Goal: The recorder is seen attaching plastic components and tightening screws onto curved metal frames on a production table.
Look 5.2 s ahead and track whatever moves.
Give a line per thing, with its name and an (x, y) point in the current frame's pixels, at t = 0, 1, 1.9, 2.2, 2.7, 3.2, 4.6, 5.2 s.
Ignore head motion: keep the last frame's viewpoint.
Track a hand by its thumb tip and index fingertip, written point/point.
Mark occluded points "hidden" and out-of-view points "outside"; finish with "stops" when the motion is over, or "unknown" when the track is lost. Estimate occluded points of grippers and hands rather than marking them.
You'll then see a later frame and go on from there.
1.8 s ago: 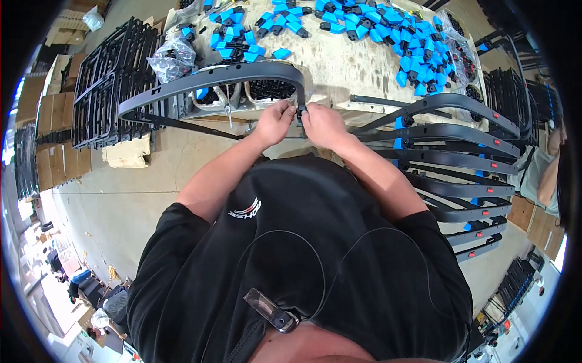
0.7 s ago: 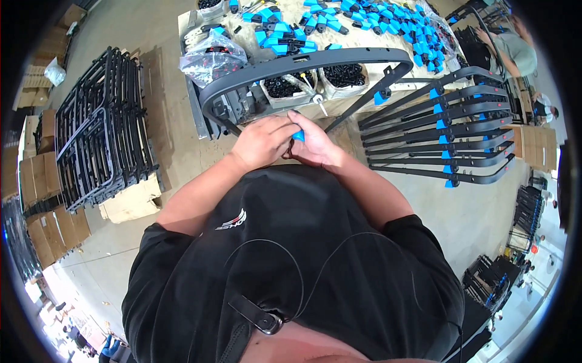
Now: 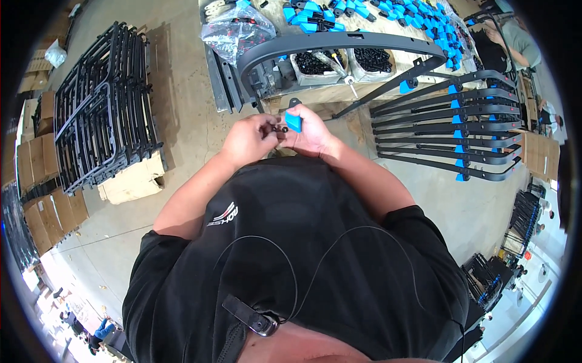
blue and black plastic clip: (293, 119) (258, 111) stops
small black screws and nuts: (278, 129) (245, 105) (259, 118) (265, 123) (265, 115) (254, 103) stops
left hand: (274, 135)/(273, 124) (239, 102)/(242, 109) (252, 120)/(246, 105) (268, 126)/(267, 112) (263, 121)/(259, 114) (250, 105)/(244, 110) stops
right hand: (290, 110)/(278, 121) (252, 122)/(254, 116) (259, 117)/(260, 119) (278, 93)/(257, 111) (269, 112)/(265, 115) (261, 103)/(261, 102) (259, 98)/(260, 104) (261, 91)/(260, 101)

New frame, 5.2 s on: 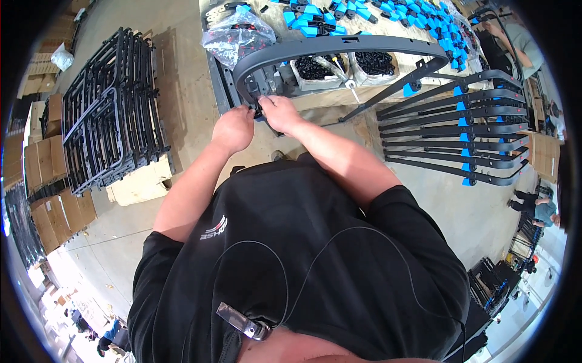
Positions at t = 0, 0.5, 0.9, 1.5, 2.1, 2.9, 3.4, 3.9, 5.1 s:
silver ratchet wrench: (336, 72) (336, 72) (336, 72) (326, 64) (333, 91) (305, 136) (319, 152) (320, 157) (270, 133)
yellow and black T-handle hex key: (343, 71) (343, 71) (343, 71) (335, 79) (324, 91) (219, 135) (221, 129) (230, 127) (234, 119)
left hand: (251, 113)/(245, 117) (251, 113)/(245, 117) (251, 113)/(246, 118) (250, 114)/(245, 119) (290, 100)/(291, 92) (213, 122)/(216, 119) (232, 108)/(233, 112) (234, 108)/(235, 107) (240, 110)/(239, 114)
right hand: (262, 97)/(262, 107) (260, 100)/(261, 106) (260, 101)/(261, 108) (332, 72)/(334, 67) (321, 100)/(323, 100) (294, 134)/(297, 135) (311, 152)/(313, 155) (313, 159)/(316, 162) (258, 126)/(259, 129)

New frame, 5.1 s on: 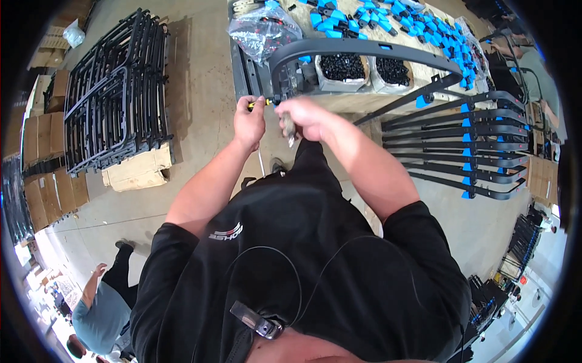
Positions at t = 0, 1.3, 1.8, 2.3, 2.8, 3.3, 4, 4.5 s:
silver ratchet wrench: (288, 127) (289, 134) (287, 126) (286, 133) (287, 119) (286, 123) (341, 127) (368, 106)
yellow and black T-handle hex key: (256, 107) (254, 109) (253, 109) (251, 110) (254, 108) (251, 115) (222, 115) (382, 106)
left hand: (259, 102)/(256, 105) (259, 102)/(257, 105) (259, 103)/(257, 106) (259, 101)/(256, 105) (260, 102)/(258, 105) (268, 124)/(259, 122) (233, 110)/(234, 118) (366, 119)/(358, 118)
right hand: (276, 118)/(276, 123) (275, 120)/(276, 127) (284, 123)/(291, 124) (277, 130)/(279, 133) (281, 129)/(290, 124) (276, 142)/(291, 128) (332, 119)/(332, 123) (375, 102)/(362, 109)

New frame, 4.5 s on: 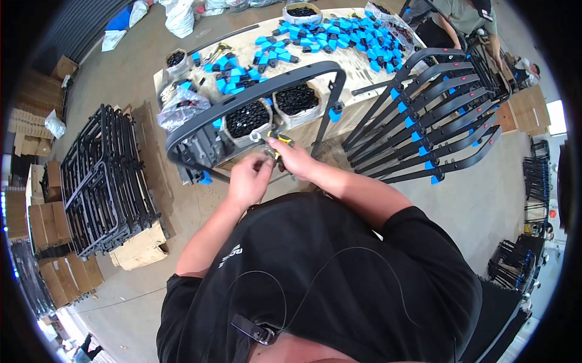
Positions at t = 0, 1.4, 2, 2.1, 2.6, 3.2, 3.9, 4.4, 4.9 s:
silver ratchet wrench: (267, 148) (338, 129) (326, 115) (336, 137) (342, 136) (339, 134) (339, 134) (336, 134) (297, 126)
yellow and black T-handle hex key: (281, 142) (344, 108) (343, 105) (341, 104) (345, 104) (346, 103) (343, 104) (347, 107) (344, 103)
left hand: (267, 161)/(264, 162) (334, 129)/(325, 131) (339, 126)/(335, 132) (333, 133)/(326, 135) (339, 129)/(332, 133) (336, 128)/(329, 132) (336, 128)/(325, 130) (336, 131)/(319, 127) (299, 129)/(289, 126)
right hand: (270, 142)/(265, 153) (342, 100)/(341, 112) (344, 97)/(339, 109) (341, 97)/(338, 108) (336, 104)/(342, 109) (337, 104)/(343, 107) (334, 107)/(338, 110) (346, 129)/(347, 126) (338, 111)/(341, 100)

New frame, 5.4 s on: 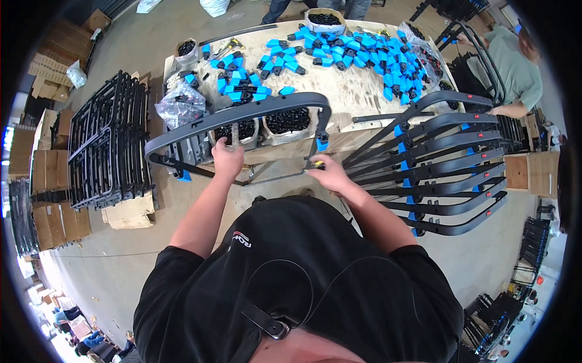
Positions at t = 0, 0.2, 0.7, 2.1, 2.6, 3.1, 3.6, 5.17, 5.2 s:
blue and black plastic clip: (322, 142) (322, 142) (322, 142) (330, 152) (334, 151) (335, 144) (333, 140) (325, 145) (325, 145)
silver ratchet wrench: (235, 138) (241, 143) (241, 143) (241, 143) (241, 143) (241, 143) (241, 143) (298, 161) (298, 161)
yellow and black T-handle hex key: (317, 166) (262, 135) (251, 138) (251, 138) (251, 138) (251, 138) (251, 138) (350, 142) (351, 141)
left hand: (236, 148)/(223, 138) (233, 166)/(223, 156) (193, 179)/(190, 177) (197, 174)/(183, 168) (201, 171)/(193, 164) (200, 170)/(193, 164) (229, 179)/(227, 179) (305, 159)/(301, 158) (306, 158)/(301, 156)
right hand: (308, 170)/(313, 159) (256, 141)/(263, 128) (302, 163)/(317, 157) (329, 138)/(328, 144) (336, 137)/(330, 143) (324, 144)/(329, 150) (319, 145)/(330, 146) (351, 142)/(349, 146) (350, 140)/(349, 145)

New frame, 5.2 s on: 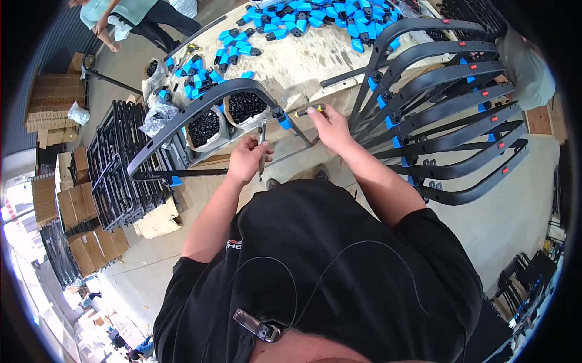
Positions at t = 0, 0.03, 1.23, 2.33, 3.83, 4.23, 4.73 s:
curved black metal frame: (180, 119) (180, 119) (180, 119) (180, 119) (176, 132) (177, 134) (176, 137)
blue and black plastic clip: (284, 122) (284, 122) (284, 122) (284, 122) (292, 131) (284, 123) (292, 115)
silver ratchet wrench: (262, 145) (262, 145) (284, 144) (191, 143) (189, 149) stops
yellow and black T-handle hex key: (316, 111) (316, 109) (301, 103) (329, 119) (203, 137) stops
left hand: (267, 142)/(265, 142) (268, 141)/(265, 140) (288, 136)/(281, 136) (207, 152)/(193, 144) (145, 153)/(143, 149) stops
right hand: (311, 112)/(313, 116) (310, 109)/(312, 115) (299, 99)/(301, 117) (330, 105)/(326, 119) (291, 127)/(307, 132) (284, 110)/(291, 118) (288, 115)/(299, 107)

